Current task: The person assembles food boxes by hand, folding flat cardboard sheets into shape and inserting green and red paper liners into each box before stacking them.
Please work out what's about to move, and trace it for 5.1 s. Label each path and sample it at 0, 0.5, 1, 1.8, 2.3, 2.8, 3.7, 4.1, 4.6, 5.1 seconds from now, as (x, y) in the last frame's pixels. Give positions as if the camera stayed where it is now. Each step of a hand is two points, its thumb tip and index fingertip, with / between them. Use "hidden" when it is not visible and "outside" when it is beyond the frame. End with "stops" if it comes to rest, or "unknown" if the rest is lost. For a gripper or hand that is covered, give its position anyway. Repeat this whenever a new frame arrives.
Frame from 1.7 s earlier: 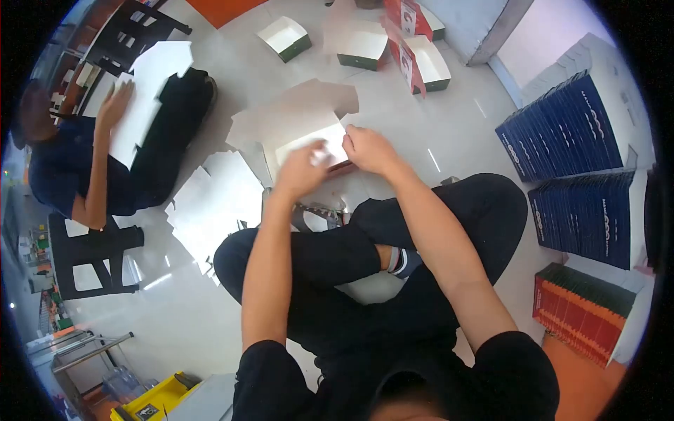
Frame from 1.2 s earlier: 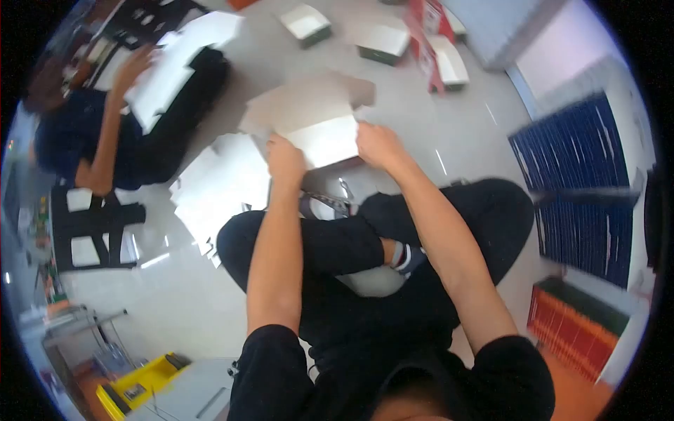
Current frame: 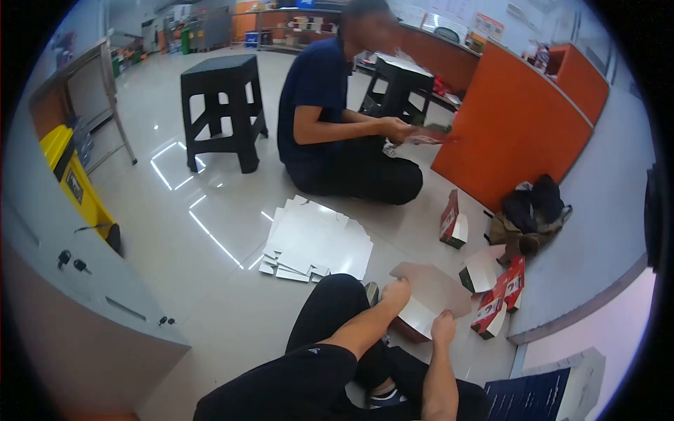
red and green cardboard food box: (423, 305) (425, 303) (431, 299) (453, 310) (453, 310) hidden hidden hidden hidden hidden
red and green cardboard food box: (490, 314) (496, 308) (487, 307) (464, 300) (423, 284) (412, 273) (404, 268) (407, 270) stops
left hand: (403, 287)/(401, 282) (411, 280)/(403, 279) (410, 280)/(402, 284) (450, 280)/(453, 275) (426, 265)/(420, 255) (415, 267)/(400, 245) (435, 300)/(446, 294) (433, 305)/(444, 301) (437, 314)/(448, 312) (430, 313)/(442, 313)
right hand: (445, 308)/(443, 314) (492, 310)/(502, 306) (506, 307)/(508, 301) (458, 309)/(461, 293) (452, 307)/(459, 300) (448, 296)/(451, 294) (435, 302)/(440, 293) (438, 306)/(443, 296) (437, 309)/(439, 304) (438, 312)/(438, 308)

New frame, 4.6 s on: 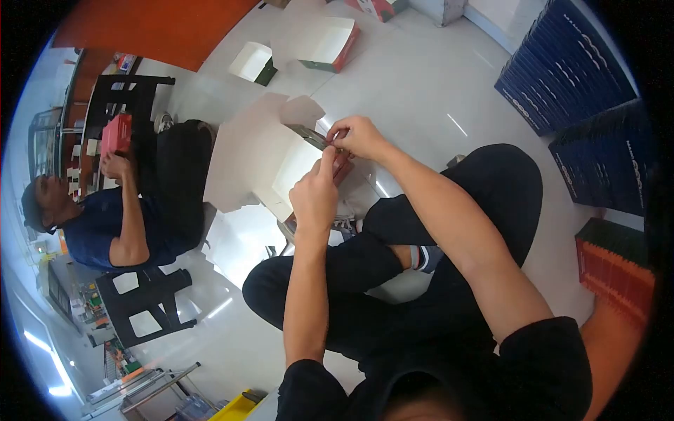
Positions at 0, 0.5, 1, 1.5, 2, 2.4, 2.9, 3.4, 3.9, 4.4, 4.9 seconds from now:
red and green cardboard food box: (282, 160) (284, 161) (288, 163) (293, 156) (292, 160) (294, 165) (295, 169) (297, 169) stops
red and green cardboard food box: hidden hidden hidden hidden hidden hidden hidden (359, 48) (376, 57) (367, 67) (375, 63)
left hand: (329, 166)/(331, 147) (325, 173)/(334, 151) (325, 167)/(325, 144) (320, 151)/(321, 142) (314, 151)/(313, 143) (263, 180)/(262, 185) (269, 184)/(266, 185) (280, 191)/(267, 188) (285, 191)/(271, 187) (349, 174)/(344, 171) (352, 174)/(349, 172)
right hand: (333, 144)/(327, 137) (338, 145)/(332, 141) (344, 155)/(333, 147) (334, 143)/(328, 136) (328, 133)/(333, 134) (324, 138)/(332, 135) (324, 138)/(329, 136) (324, 138)/(328, 135) (395, 80)/(395, 63) (336, 120)/(342, 111) (394, 92)/(396, 80)

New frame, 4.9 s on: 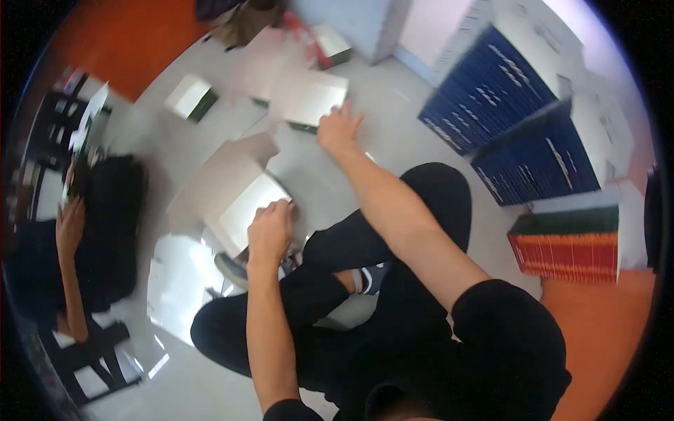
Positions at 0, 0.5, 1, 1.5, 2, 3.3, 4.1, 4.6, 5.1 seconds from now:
red and green cardboard food box: (240, 200) (270, 204) (270, 204) hidden hidden hidden hidden hidden hidden
red and green cardboard food box: (311, 100) (223, 92) (208, 190) (221, 195) (221, 204) (223, 193) (230, 198) (237, 194) (234, 193)
left hand: (290, 206)/(286, 205) (189, 203)/(165, 175) (177, 222)/(180, 215) (206, 223)/(201, 221) (197, 229)/(184, 227) (274, 205)/(271, 186) (281, 211)/(286, 204) (247, 185)/(256, 169) (251, 178)/(256, 176)
right hand: (326, 128)/(328, 117) (216, 205)/(219, 193) (239, 144)/(242, 137) (246, 147)/(253, 137) (247, 164)/(252, 160) (276, 180)/(268, 173) (278, 185)/(268, 173) (275, 179)/(268, 174) (267, 170)/(266, 166)

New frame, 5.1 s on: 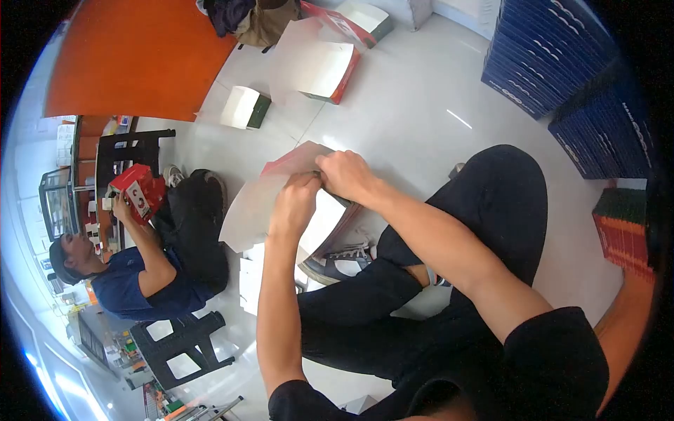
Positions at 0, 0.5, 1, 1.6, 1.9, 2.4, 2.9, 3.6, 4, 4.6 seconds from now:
red and green cardboard food box: (322, 68) (322, 68) (322, 68) (321, 69) (339, 78) (218, 140) (287, 197) (272, 206) stops
red and green cardboard food box: (295, 205) (297, 201) (298, 209) (292, 210) (292, 207) (261, 268) hidden hidden hidden hidden
left hand: (311, 185)/(317, 182) (317, 197)/(313, 180) (274, 229)/(270, 232) (282, 226)/(266, 224) (339, 204)/(336, 197) (219, 269)/(207, 243) (270, 242)/(258, 231) (297, 225)/(265, 208) (303, 208)/(287, 192) (309, 197)/(302, 191)
right hand: (327, 172)/(326, 168) (324, 168)/(330, 168) (323, 172)/(325, 173) (322, 110)/(325, 103) (351, 105)/(346, 101) (251, 229)/(236, 234) (291, 192)/(296, 169) (299, 180)/(289, 162) (297, 174)/(299, 163) (311, 175)/(307, 167)

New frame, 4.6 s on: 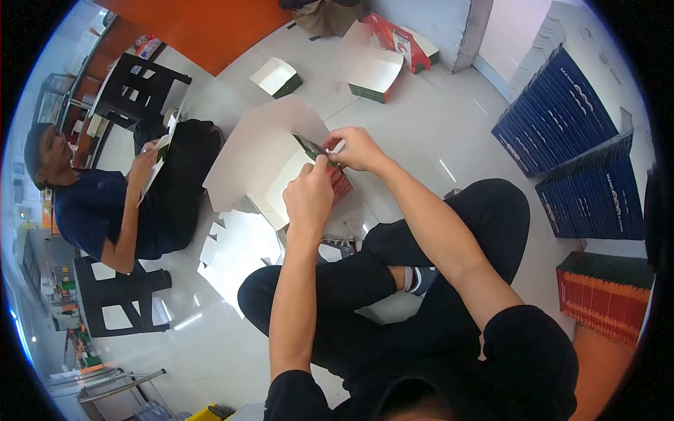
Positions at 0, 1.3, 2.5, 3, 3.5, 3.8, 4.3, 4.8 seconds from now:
red and green cardboard food box: (276, 168) (293, 163) (286, 173) (291, 173) (300, 169) (277, 207) hidden hidden
red and green cardboard food box: (373, 72) (373, 72) (373, 72) (373, 68) (374, 52) (326, 105) (295, 144) (285, 154)
left hand: (326, 169)/(322, 161) (313, 166)/(324, 145) (258, 192)/(256, 196) (263, 196)/(257, 197) (263, 180)/(259, 183) (238, 176)/(240, 159) (256, 187)/(256, 184) (293, 170)/(273, 151)
right hand: (329, 154)/(327, 146) (336, 162)/(324, 151) (325, 147)/(322, 141) (352, 96)/(354, 81) (357, 92)/(350, 86) (292, 173)/(273, 168) (312, 132)/(316, 105) (312, 137)/(317, 120)

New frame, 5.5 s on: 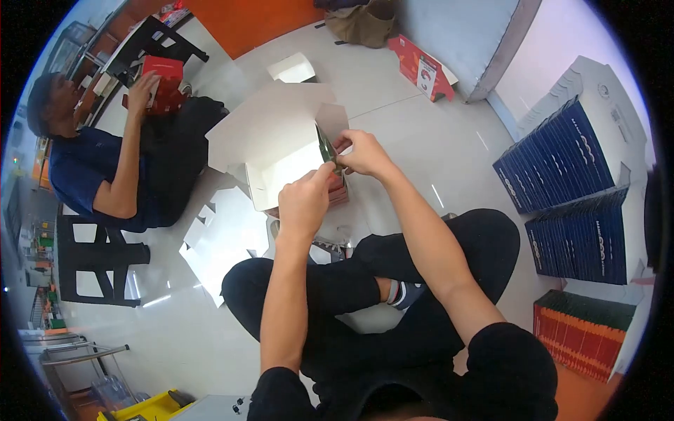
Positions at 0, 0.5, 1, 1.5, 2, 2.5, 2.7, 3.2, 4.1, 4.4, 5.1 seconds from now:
red and green cardboard food box: (282, 156) (283, 153) (286, 159) (285, 153) (289, 152) (284, 162) (285, 161) (282, 165) (296, 161) (299, 161) (308, 191)
red and green cardboard food box: (160, 84) (160, 84) (160, 84) (160, 84) (160, 84) (160, 84) (160, 84) (160, 84) (380, 92) (384, 52) (288, 137)
left hand: (329, 177)/(330, 165) (326, 177)/(330, 172) (331, 191)/(330, 185) (309, 148)/(319, 143) (317, 149)/(322, 149) (248, 179)/(241, 168) (243, 177)/(241, 163) (248, 187)/(243, 172) (261, 166)/(261, 175) (262, 159)/(256, 169) (252, 163)/(246, 163)
right hand: (338, 157)/(336, 145) (336, 158)/(323, 133) (337, 165)/(322, 138) (333, 161)/(328, 143) (329, 152)/(330, 149) (319, 153)/(326, 158) (333, 153)/(333, 156) (317, 150)/(327, 142) (385, 121)/(387, 118) (350, 105)/(355, 99) (323, 125)/(332, 107)

